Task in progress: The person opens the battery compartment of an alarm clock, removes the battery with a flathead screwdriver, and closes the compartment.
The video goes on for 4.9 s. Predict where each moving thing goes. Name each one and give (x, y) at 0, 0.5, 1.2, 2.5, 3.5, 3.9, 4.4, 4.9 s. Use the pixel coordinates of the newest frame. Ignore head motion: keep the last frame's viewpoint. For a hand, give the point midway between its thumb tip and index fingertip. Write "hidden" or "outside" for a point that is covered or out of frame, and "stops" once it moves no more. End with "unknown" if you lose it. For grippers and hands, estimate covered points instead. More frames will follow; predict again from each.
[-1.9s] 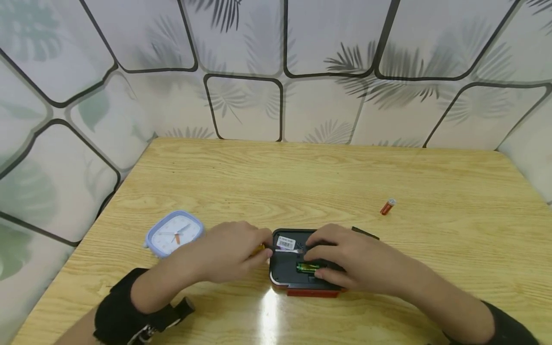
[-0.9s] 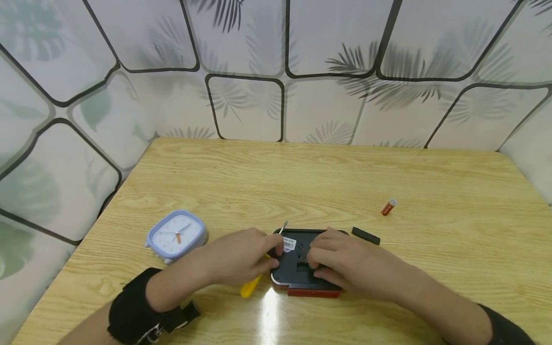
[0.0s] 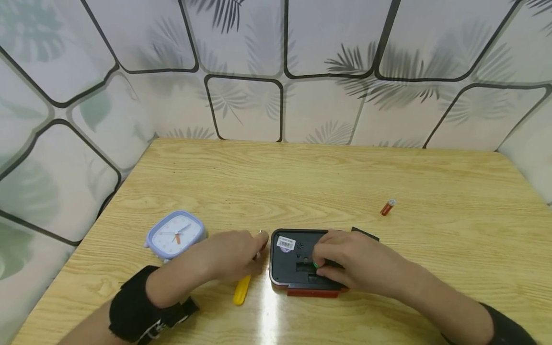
green battery: (317, 265) (315, 265) hidden (320, 248) (334, 227) (340, 219) (346, 208) (352, 205)
left hand: (260, 260) (287, 260) (293, 267) unknown
right hand: (321, 272) (319, 271) (321, 273) (318, 256) (337, 234) (340, 223) (347, 213) (352, 211)

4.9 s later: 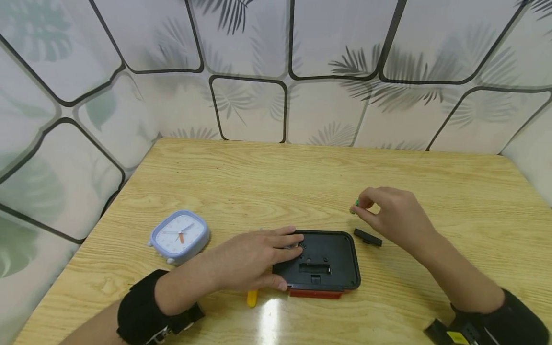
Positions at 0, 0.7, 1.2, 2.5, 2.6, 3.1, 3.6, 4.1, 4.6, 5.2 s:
black battery compartment cover: (368, 238) (368, 238) (368, 238) (367, 254) (367, 255) (362, 253) (361, 240) (344, 250) (321, 267) (313, 267)
right hand: (356, 212) (359, 210) (361, 211) (374, 260) (373, 263) (372, 261) (370, 250) (338, 259) (326, 278) (320, 279)

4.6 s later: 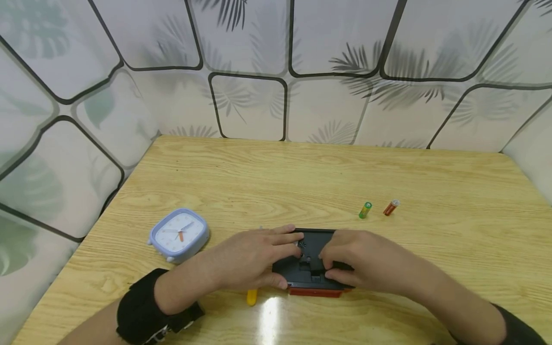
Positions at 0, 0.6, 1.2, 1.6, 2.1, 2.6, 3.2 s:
right hand: (326, 277) (320, 278) (316, 278) stops

